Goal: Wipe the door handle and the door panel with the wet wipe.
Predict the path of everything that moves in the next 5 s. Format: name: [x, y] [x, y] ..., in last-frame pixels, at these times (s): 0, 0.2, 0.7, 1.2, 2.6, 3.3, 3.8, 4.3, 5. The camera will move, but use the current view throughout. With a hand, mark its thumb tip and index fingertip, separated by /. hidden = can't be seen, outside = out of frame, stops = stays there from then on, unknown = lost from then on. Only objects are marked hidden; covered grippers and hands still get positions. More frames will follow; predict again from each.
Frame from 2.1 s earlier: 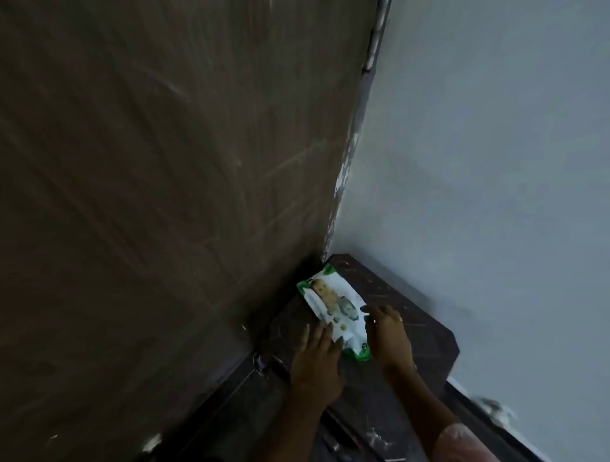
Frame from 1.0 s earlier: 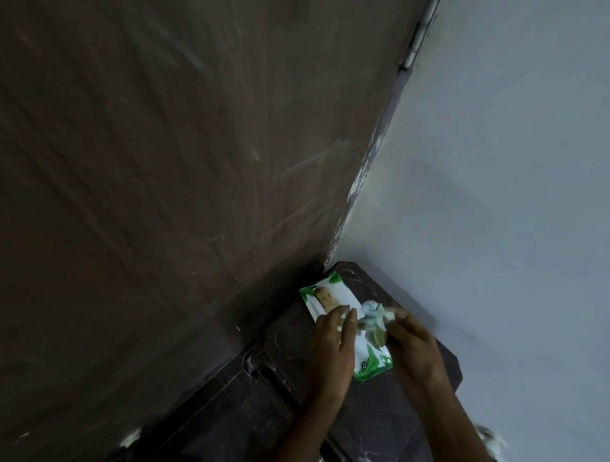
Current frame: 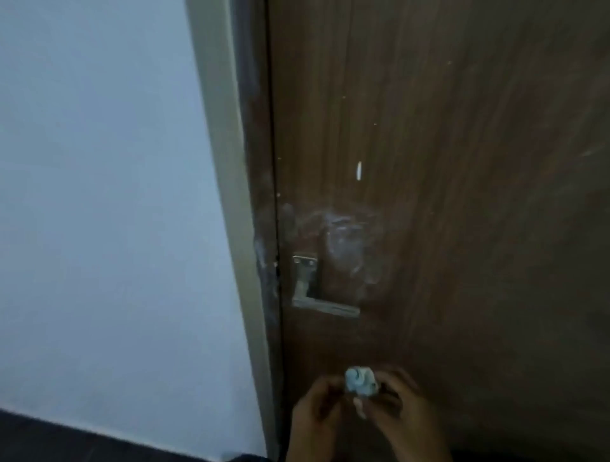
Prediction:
crumpled blue-white wet wipe: [361, 382] [328, 348] [290, 301] [329, 301] [297, 301] [298, 289] [293, 268] [291, 257] [309, 271]
left hand: [357, 397]/[362, 389] [302, 353]/[307, 340] [290, 316]/[293, 294] [295, 321]/[292, 290] [295, 312]/[299, 301] [289, 314]/[293, 297] [238, 229]/[205, 193] stops
right hand: [345, 400]/[351, 376] [332, 355]/[332, 351] [304, 318]/[290, 293] [327, 315]/[317, 300] [305, 314]/[295, 305] [306, 289]/[296, 280] [303, 285]/[299, 277] [299, 263]/[293, 255] [324, 290]/[313, 278]

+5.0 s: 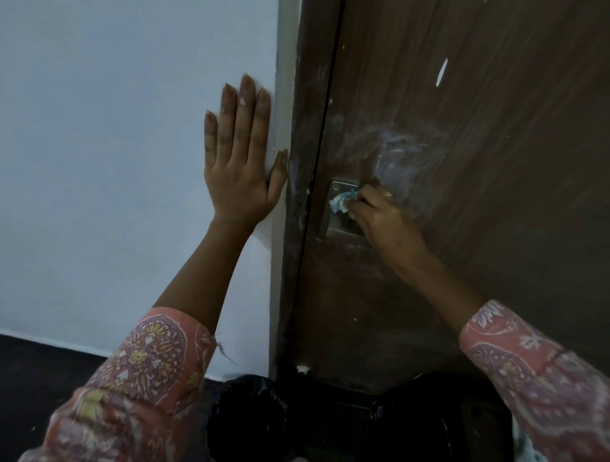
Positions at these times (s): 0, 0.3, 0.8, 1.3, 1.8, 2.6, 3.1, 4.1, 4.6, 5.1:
crumpled blue-white wet wipe: [342, 202] [348, 207] [322, 228] [347, 227] [400, 188] [439, 179] [414, 207] [342, 252] [324, 258] [374, 279]
right hand: [359, 223]/[350, 208] [360, 212]/[354, 201] [322, 234]/[330, 227] [333, 240]/[340, 231] [403, 203]/[403, 190] [452, 197]/[444, 178] [410, 236]/[414, 204] [360, 276]/[355, 245] [340, 290]/[327, 256] [394, 308]/[378, 273]

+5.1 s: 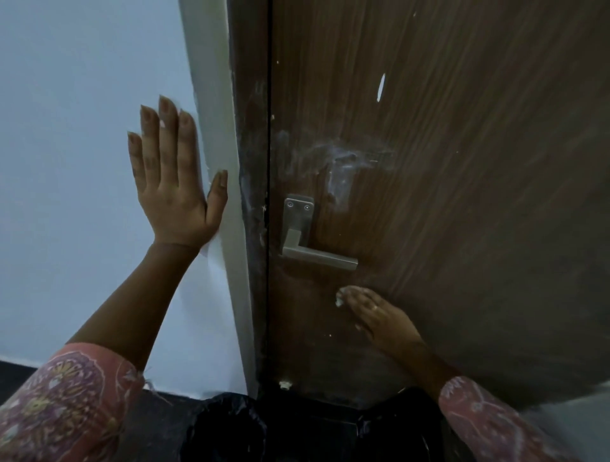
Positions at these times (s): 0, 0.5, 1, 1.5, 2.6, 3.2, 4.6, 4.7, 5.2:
crumpled blue-white wet wipe: [344, 295] [356, 295] [368, 285] [376, 260] [344, 174] [330, 160] [325, 168] [358, 141] [328, 126]
right hand: [365, 325]/[347, 289] [369, 323]/[360, 290] [380, 312]/[371, 282] [389, 283]/[378, 253] [340, 216]/[343, 170] [303, 212]/[329, 159] [306, 210]/[326, 163] [326, 181]/[359, 136] [303, 173]/[326, 124]

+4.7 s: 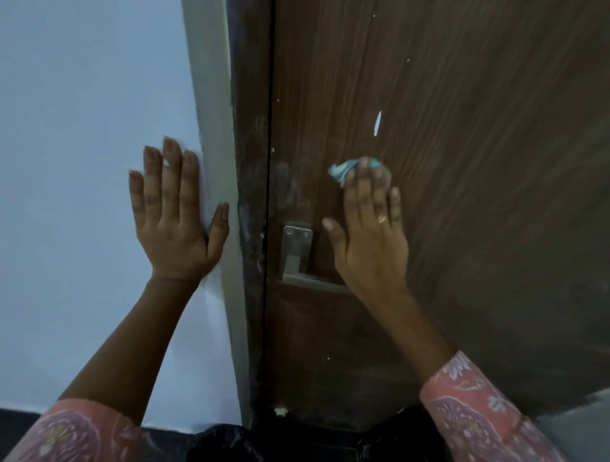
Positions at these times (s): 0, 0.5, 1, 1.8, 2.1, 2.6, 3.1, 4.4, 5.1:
crumpled blue-white wet wipe: [356, 171] [327, 158] [299, 148] [252, 163] [250, 172] [256, 185] [257, 247] [258, 264] [254, 272]
right hand: [326, 210]/[357, 166] [304, 203]/[325, 155] [282, 197]/[292, 147] [257, 202]/[250, 157] [236, 218]/[239, 173] [235, 238]/[243, 193] [242, 284]/[244, 243] [242, 301]/[247, 265] [255, 306]/[249, 271]

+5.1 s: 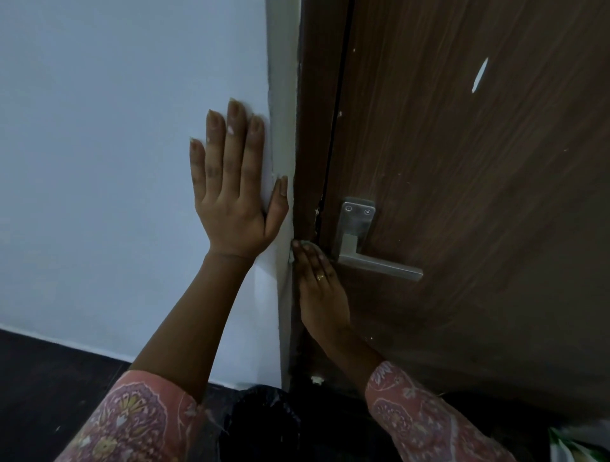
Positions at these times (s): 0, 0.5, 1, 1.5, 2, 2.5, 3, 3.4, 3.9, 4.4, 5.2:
crumpled blue-white wet wipe: [303, 249] [308, 230] [339, 274] [334, 274] [309, 275] [320, 268] [335, 274] [298, 272] [319, 284] [366, 255] [396, 292]
left hand: [278, 170]/[246, 118] [280, 170]/[246, 114] [282, 174]/[252, 122] [282, 173]/[251, 119] [280, 174]/[252, 120] [278, 170]/[246, 117] [276, 166]/[238, 110] [278, 168]/[242, 114] [280, 172]/[247, 119] [275, 169]/[233, 111] [274, 166]/[232, 115]
right hand: [303, 283]/[298, 248] [299, 269]/[298, 232] [350, 298]/[341, 267] [346, 299]/[329, 276] [325, 315]/[311, 283] [319, 306]/[333, 272] [359, 296]/[343, 268] [312, 310]/[300, 279] [341, 305]/[323, 277] [366, 288]/[365, 258] [417, 310]/[400, 281]

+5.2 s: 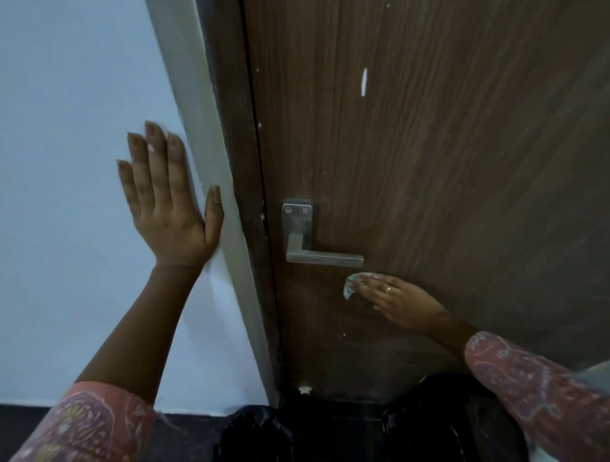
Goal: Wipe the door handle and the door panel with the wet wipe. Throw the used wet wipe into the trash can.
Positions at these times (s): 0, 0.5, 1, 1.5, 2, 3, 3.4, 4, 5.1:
crumpled blue-white wet wipe: [355, 284] [272, 289] [360, 253] [352, 205] [332, 209] [298, 190] [320, 191] [269, 204] [252, 190]
left hand: [205, 177]/[154, 135] [206, 179]/[157, 135] [207, 180]/[154, 135] [209, 180]/[156, 134] [211, 181]/[165, 134] [211, 181]/[162, 135] [211, 181]/[165, 136] [213, 183]/[166, 135] [226, 213]/[211, 160]
right hand: [375, 297]/[356, 273] [304, 308]/[282, 284] [372, 275]/[360, 253] [386, 227]/[347, 204] [351, 230]/[325, 204] [314, 216]/[289, 182] [334, 213]/[308, 184] [280, 233]/[265, 196] [255, 194]/[243, 177]

